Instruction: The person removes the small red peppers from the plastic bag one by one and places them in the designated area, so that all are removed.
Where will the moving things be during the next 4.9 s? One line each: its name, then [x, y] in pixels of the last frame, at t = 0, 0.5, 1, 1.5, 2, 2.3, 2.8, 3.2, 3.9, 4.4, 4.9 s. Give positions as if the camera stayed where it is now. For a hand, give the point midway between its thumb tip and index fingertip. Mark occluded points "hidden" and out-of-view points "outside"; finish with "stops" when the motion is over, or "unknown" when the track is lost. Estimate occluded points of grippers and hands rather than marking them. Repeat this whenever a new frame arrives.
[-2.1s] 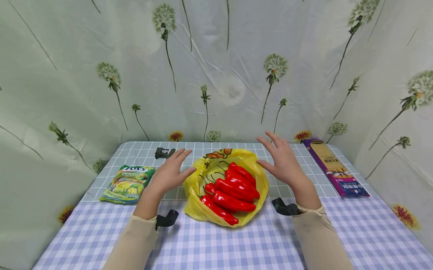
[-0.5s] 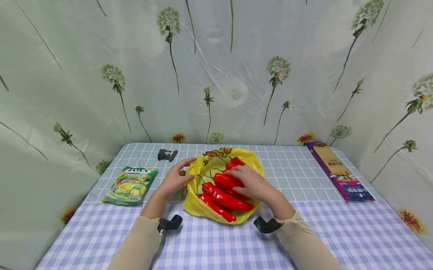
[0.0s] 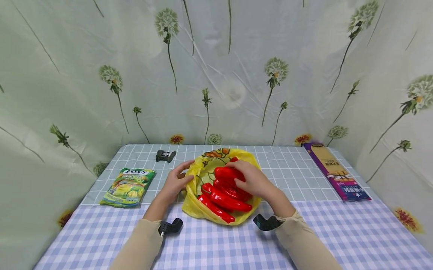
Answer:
red pepper: [229, 174] [257, 148] [271, 155] [275, 163] stops
right hand: [229, 175] [254, 148] [268, 149] [271, 159] [270, 163] [271, 162] [268, 152] [262, 146] [230, 175] [222, 193] [221, 201]

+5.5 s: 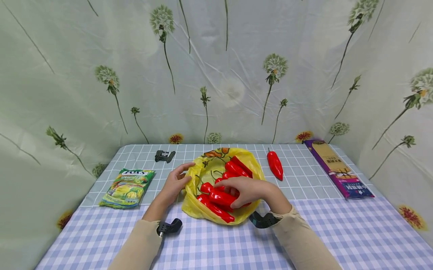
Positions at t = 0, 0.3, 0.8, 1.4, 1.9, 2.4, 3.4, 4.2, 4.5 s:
red pepper: [223, 197] [222, 196] [228, 184] [238, 155] [255, 144] [268, 147] [285, 154] [282, 160] [282, 159]
right hand: [221, 200] [221, 199] [222, 181] [236, 152] [253, 142] [268, 140] [286, 153] [284, 160] [284, 160]

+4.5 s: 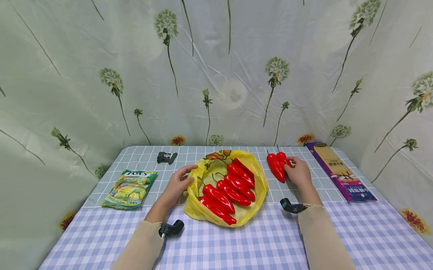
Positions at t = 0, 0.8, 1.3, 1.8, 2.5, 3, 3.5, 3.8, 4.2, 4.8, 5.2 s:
red pepper: [239, 187] [239, 187] [239, 187] [239, 187] [239, 187] [235, 183] [234, 184] [234, 184] [232, 180] stops
right hand: [286, 163] [279, 152] [268, 148] [249, 154] [231, 174] [229, 183] stops

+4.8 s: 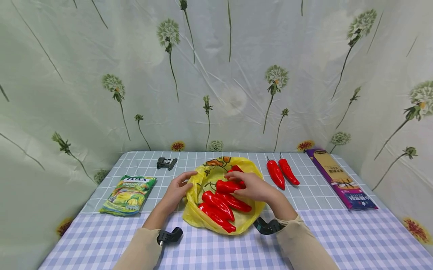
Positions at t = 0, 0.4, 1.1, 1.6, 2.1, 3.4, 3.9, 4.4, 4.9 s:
red pepper: [229, 187] [230, 186] [239, 179] [263, 172] [285, 175] [307, 195] [311, 192] [308, 184] [307, 180]
right hand: [227, 188] [228, 190] [233, 176] [256, 165] [275, 164] [298, 182] [304, 179] [306, 170] [303, 170]

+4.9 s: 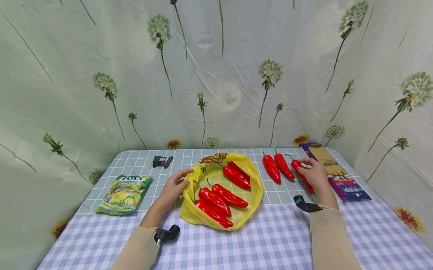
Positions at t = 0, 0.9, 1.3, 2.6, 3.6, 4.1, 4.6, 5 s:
red pepper: [302, 174] [295, 169] [292, 166] stops
right hand: [298, 165] [295, 165] [293, 165] [275, 152] [241, 164] [235, 174] [235, 179] [231, 184]

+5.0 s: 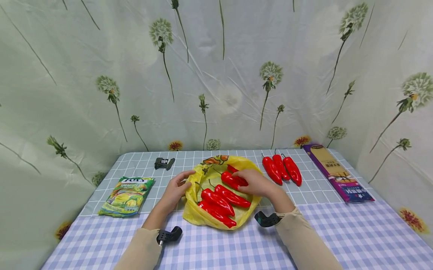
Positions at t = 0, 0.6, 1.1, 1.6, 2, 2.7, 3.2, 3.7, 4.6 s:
red pepper: [233, 170] [233, 170] [237, 168] [240, 169] [234, 173] [234, 168] [252, 155] [271, 149] [299, 156]
right hand: [233, 185] [232, 188] [232, 187] [235, 188] [235, 189] [238, 173] [255, 158] [275, 152] [303, 157]

